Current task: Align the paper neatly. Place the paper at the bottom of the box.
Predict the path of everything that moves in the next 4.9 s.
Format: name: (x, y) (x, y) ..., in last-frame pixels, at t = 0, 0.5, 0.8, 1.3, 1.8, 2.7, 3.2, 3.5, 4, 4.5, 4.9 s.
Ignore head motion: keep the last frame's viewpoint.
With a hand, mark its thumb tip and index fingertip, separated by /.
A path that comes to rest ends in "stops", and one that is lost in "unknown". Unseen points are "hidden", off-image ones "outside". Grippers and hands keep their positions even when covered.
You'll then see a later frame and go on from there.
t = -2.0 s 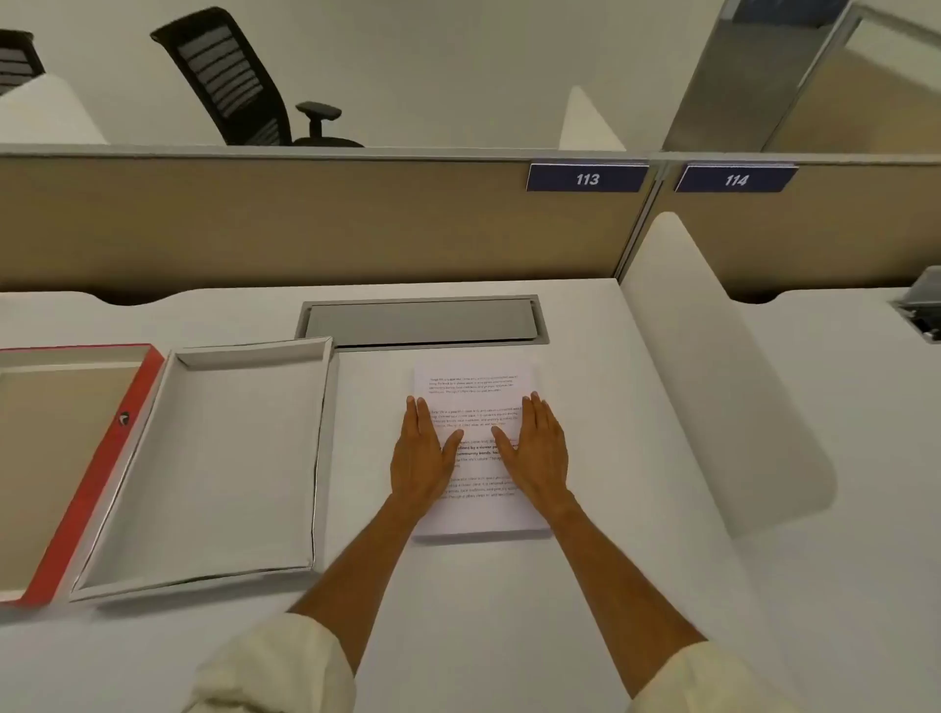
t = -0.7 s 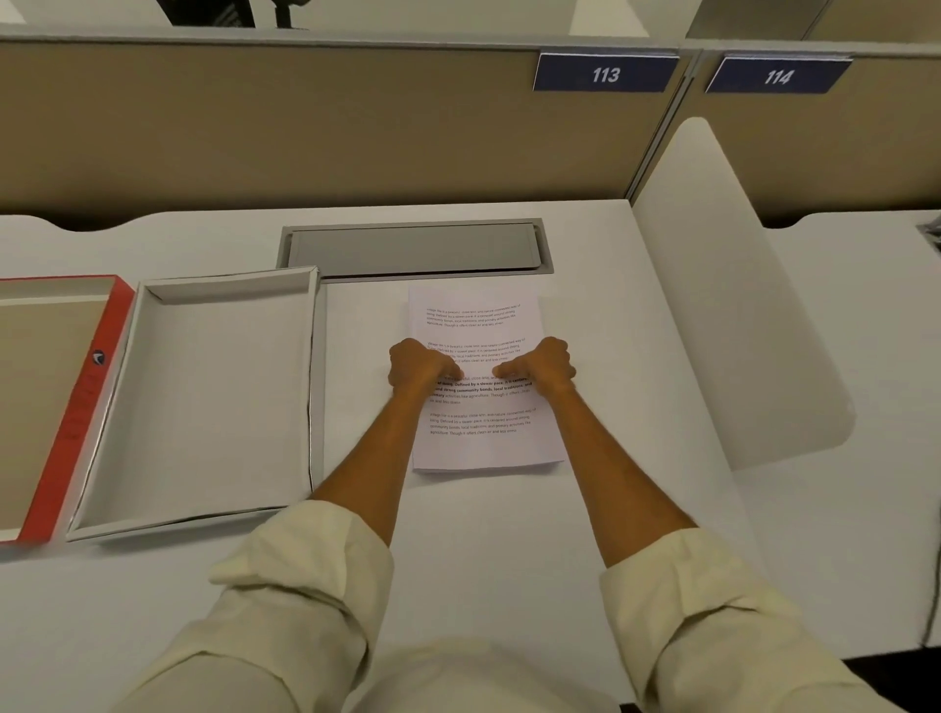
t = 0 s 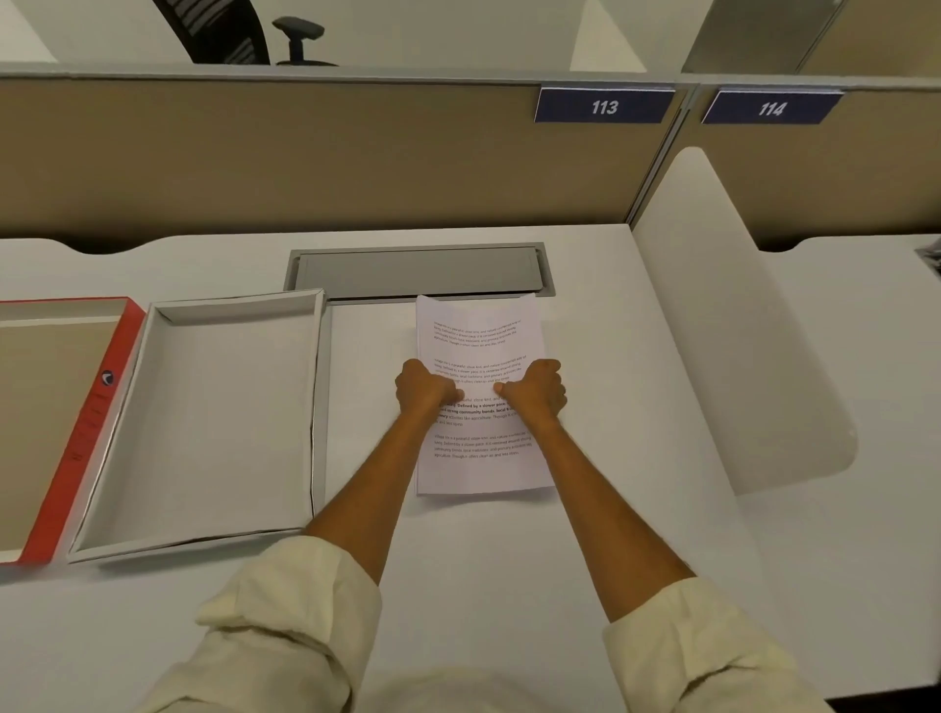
stack of printed paper: (482, 391) (499, 345) (502, 360) (502, 364) (500, 357) (451, 374) (308, 397) (243, 398) (198, 411) stops
left hand: (464, 392)/(437, 379) (469, 356)/(431, 337) (469, 370)/(432, 349) (472, 372)/(422, 341) (468, 366)/(428, 343) (422, 358)/(380, 333) (291, 378)/(257, 356) (226, 386)/(196, 364) (180, 399)/(162, 385) stops
right hand: (492, 385)/(541, 371) (517, 350)/(570, 340) (518, 363)/(577, 350) (518, 366)/(579, 335) (512, 364)/(571, 349) (465, 362)/(520, 348) (330, 380)/(391, 360) (265, 382)/(328, 359) (236, 401)/(290, 374) (257, 403)/(277, 384) (261, 403)/(285, 383)

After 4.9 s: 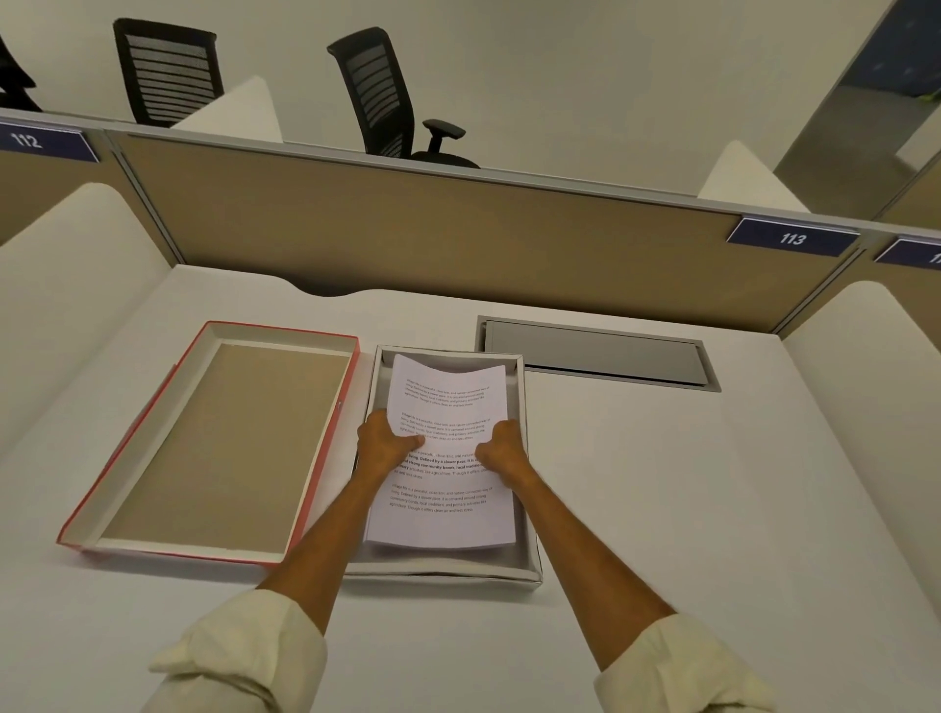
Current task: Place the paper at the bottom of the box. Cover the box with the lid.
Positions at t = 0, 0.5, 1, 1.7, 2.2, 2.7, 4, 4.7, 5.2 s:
left hand: (425, 437)/(404, 421) (424, 441)/(402, 423) (426, 442)/(392, 429) (424, 452)/(392, 435) (423, 448)/(388, 435) (457, 492)/(451, 488) (451, 504)/(438, 500) (440, 500)/(439, 498) (263, 433)/(254, 414)
right hand: (479, 452)/(493, 435) (480, 456)/(495, 439) (484, 453)/(496, 440) (484, 454)/(500, 440) (488, 456)/(500, 441) (471, 380)/(476, 357) (448, 366)/(443, 375) (451, 362)/(451, 372) (366, 404)/(370, 376)

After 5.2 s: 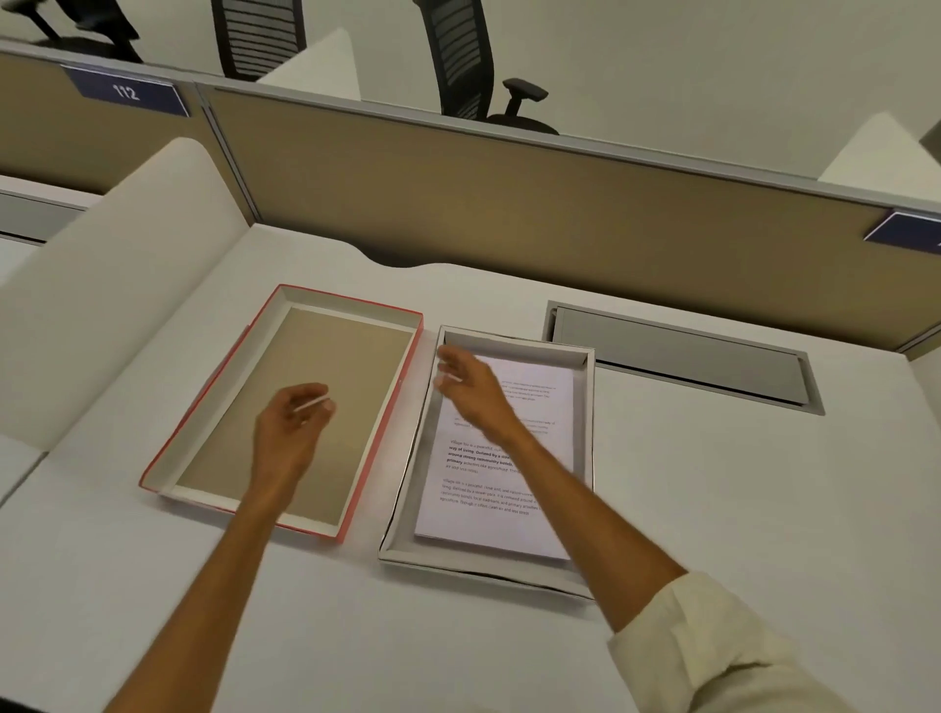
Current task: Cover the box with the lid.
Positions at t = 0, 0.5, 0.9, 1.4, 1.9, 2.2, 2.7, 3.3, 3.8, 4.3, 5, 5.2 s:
red cardboard box lid: (294, 409) (298, 408) (289, 394) (305, 388) (345, 380) (366, 371) (398, 385) (496, 430) (502, 440) (502, 444) stops
left hand: (327, 409)/(320, 389) (180, 455)/(165, 431) (141, 434)/(140, 411) (156, 407)/(179, 384) (283, 398)/(254, 375) (262, 338)/(289, 341) (363, 381)/(385, 407) (406, 398)/(404, 373) (429, 409)/(417, 382) (431, 415)/(416, 387) (483, 438)/(458, 391) (482, 440)/(457, 391)
right hand: (430, 389)/(436, 359) (339, 489)/(366, 447) (349, 476)/(372, 440) (278, 318)/(314, 310) (299, 324)/(345, 282) (373, 327)/(412, 287) (462, 329)/(476, 283) (604, 415)/(596, 431) (607, 455)/(610, 446) (600, 458)/(598, 455) (539, 444)/(573, 406) (536, 446)/(569, 409)

